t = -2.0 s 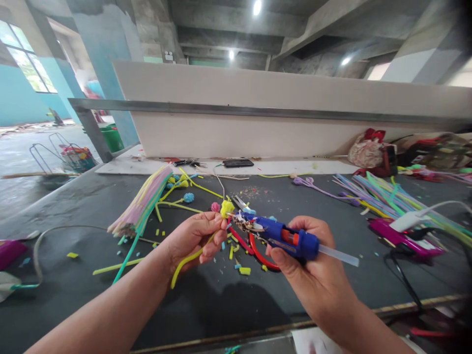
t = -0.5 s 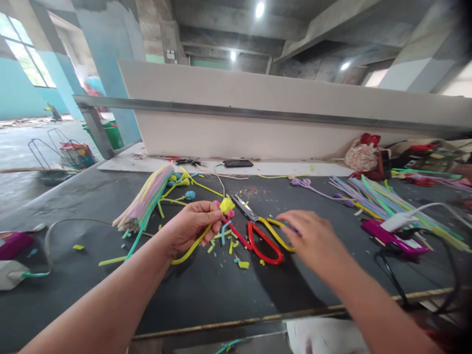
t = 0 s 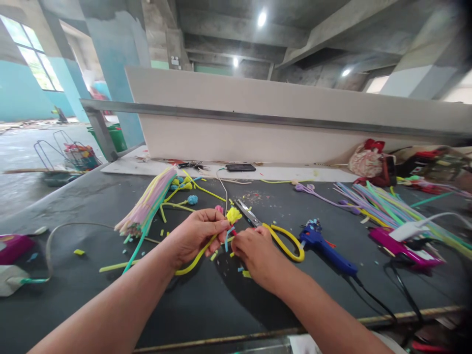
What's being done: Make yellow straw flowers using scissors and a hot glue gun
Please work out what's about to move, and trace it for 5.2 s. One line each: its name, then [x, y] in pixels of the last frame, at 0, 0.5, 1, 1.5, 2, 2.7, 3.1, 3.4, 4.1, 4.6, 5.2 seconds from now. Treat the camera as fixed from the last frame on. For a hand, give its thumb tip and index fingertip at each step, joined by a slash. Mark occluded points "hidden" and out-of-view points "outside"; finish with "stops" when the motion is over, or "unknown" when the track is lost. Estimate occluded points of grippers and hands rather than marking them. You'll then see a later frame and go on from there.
yellow pipe-cleaner flower with stem: [232, 217] [236, 223] [242, 231] [243, 234] [243, 235] [244, 239] [242, 234] [231, 220] [225, 211] [226, 210] [229, 213]
left hand: [232, 222]/[225, 231] [237, 228]/[228, 235] [238, 238]/[232, 243] [238, 240]/[235, 245] [244, 242]/[233, 249] [245, 246]/[236, 252] [243, 240]/[232, 244] [233, 220]/[222, 230] [224, 212]/[217, 222] [223, 211]/[216, 222] [227, 216]/[219, 225]
right hand: [244, 250]/[239, 257] [261, 234]/[258, 239] [258, 239]/[257, 246] [257, 237]/[254, 246] [256, 237]/[255, 246] [254, 240]/[252, 241] [255, 233]/[253, 228] [255, 234]/[251, 231] [223, 253]/[214, 255] [239, 237]/[232, 243] [253, 269]/[247, 272]

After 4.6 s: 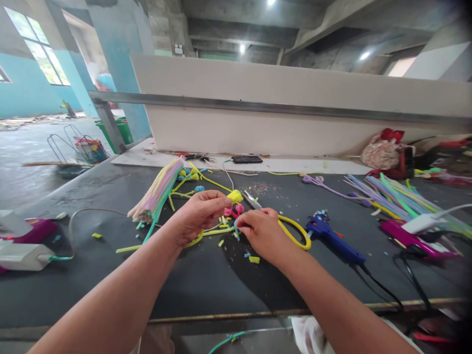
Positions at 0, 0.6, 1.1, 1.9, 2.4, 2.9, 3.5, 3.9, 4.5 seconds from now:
yellow pipe-cleaner flower with stem: [234, 198] [236, 201] [240, 205] [249, 217] [249, 220] [248, 221] stops
left hand: [231, 198]/[224, 209] [235, 203]/[227, 212] [239, 209]/[231, 218] [248, 221]/[236, 228] [251, 226]/[239, 233] [251, 227]/[241, 236] [251, 229]/[240, 237] [250, 231]/[237, 237] [249, 232]/[238, 238]
right hand: [246, 226]/[239, 231] [260, 256]/[254, 258] [256, 240]/[250, 247] [264, 222]/[259, 230] [262, 224]/[258, 237] [259, 223]/[260, 236] [260, 224]/[260, 228] [256, 226]/[260, 233] [252, 228]/[251, 222]

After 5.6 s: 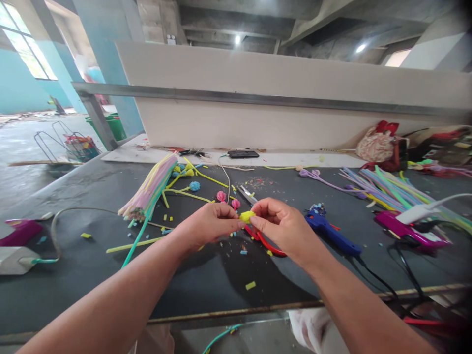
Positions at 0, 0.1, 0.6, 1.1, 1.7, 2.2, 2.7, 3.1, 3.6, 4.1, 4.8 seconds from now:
yellow pipe-cleaner flower with stem: [246, 216] [246, 216] [243, 218] [242, 218] [244, 221] [242, 214] [245, 205] [248, 211] [246, 219] [242, 220] [230, 202]
left hand: [249, 224]/[235, 230] [248, 222]/[237, 229] [246, 223]/[234, 235] [246, 226]/[233, 233] [240, 220]/[237, 230] [242, 221]/[239, 221] [246, 206]/[244, 212] [249, 213]/[245, 216] [251, 220]/[248, 223] [248, 228]/[244, 229] [230, 210]/[231, 209]
right hand: [249, 219]/[252, 218] [251, 217]/[253, 217] [251, 220]/[251, 222] [249, 220]/[249, 221] [253, 226]/[251, 224] [255, 224]/[254, 208] [264, 208]/[262, 205] [256, 209]/[251, 204] [251, 214]/[245, 217] [246, 216]/[244, 215] [254, 209]/[249, 206]

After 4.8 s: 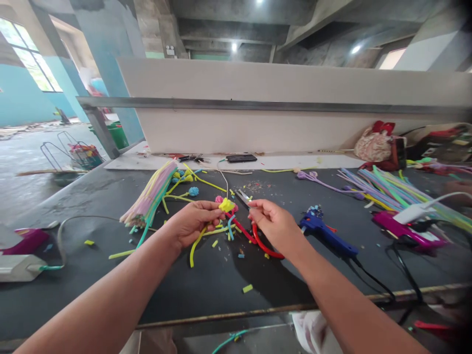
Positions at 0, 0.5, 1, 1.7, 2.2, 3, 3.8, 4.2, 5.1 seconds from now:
yellow pipe-cleaner flower with stem: [226, 206] [216, 195] [224, 202] [231, 209] [232, 214] [233, 220] [237, 222] [238, 213] [233, 215]
left hand: [226, 215]/[227, 213] [215, 205]/[215, 200] [227, 212]/[227, 209] [227, 216]/[232, 209] [223, 219]/[235, 215] [236, 216]/[236, 220] [239, 219]/[236, 222] [240, 209]/[233, 217] [229, 211]/[230, 214]
right hand: [250, 212]/[245, 210] [227, 223]/[223, 227] [229, 220]/[226, 224] [248, 209]/[245, 210] [238, 214]/[239, 215] [238, 216]/[238, 219] [236, 214]/[238, 213] [246, 201]/[242, 207] [258, 204]/[253, 200]

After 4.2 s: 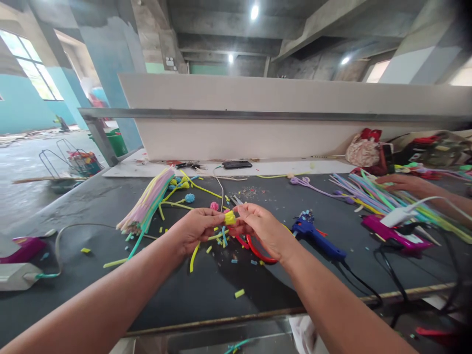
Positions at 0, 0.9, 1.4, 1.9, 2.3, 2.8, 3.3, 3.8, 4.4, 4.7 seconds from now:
yellow pipe-cleaner flower with stem: [229, 218] [225, 221] [222, 217] [228, 227] stops
blue hot glue gun: [316, 236] [316, 236] [314, 236] [299, 231] [281, 225] [276, 224] [278, 221] [274, 223] [271, 226] [275, 224]
left hand: [231, 215]/[225, 223] [220, 217]/[222, 219] [219, 215]/[213, 222] [225, 221]/[218, 229] [228, 220]/[223, 229] [230, 221]/[225, 228] [227, 218]/[223, 225] [229, 226]/[227, 224] stops
right hand: [237, 207]/[234, 213] [249, 209]/[245, 206] [313, 229]/[314, 223] unknown

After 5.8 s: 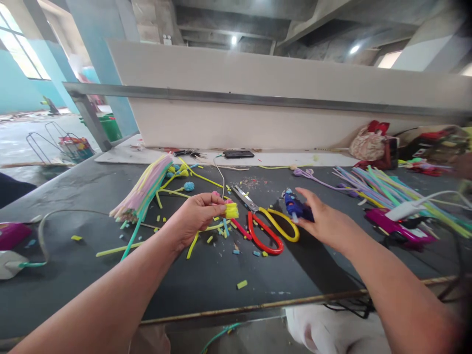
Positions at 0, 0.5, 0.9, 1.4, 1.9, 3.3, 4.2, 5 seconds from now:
yellow pipe-cleaner flower with stem: [231, 211] [243, 225] [244, 229] [243, 226] [246, 229] [244, 219] [247, 220] [265, 209]
blue hot glue gun: [297, 209] [304, 222] stops
left hand: [230, 205]/[224, 208] [241, 218]/[234, 219] [241, 219]/[237, 220] [242, 221]/[238, 221] [247, 233]/[245, 224] [241, 215]/[233, 221] [245, 226]/[240, 228] [266, 212]/[260, 210]
right hand: [295, 216]/[297, 191] [262, 231]/[251, 211] [251, 235]/[242, 222] [259, 219]/[251, 208] [245, 227]/[249, 223] [249, 217]/[245, 210] [244, 222]/[243, 218] [265, 216]/[263, 207]

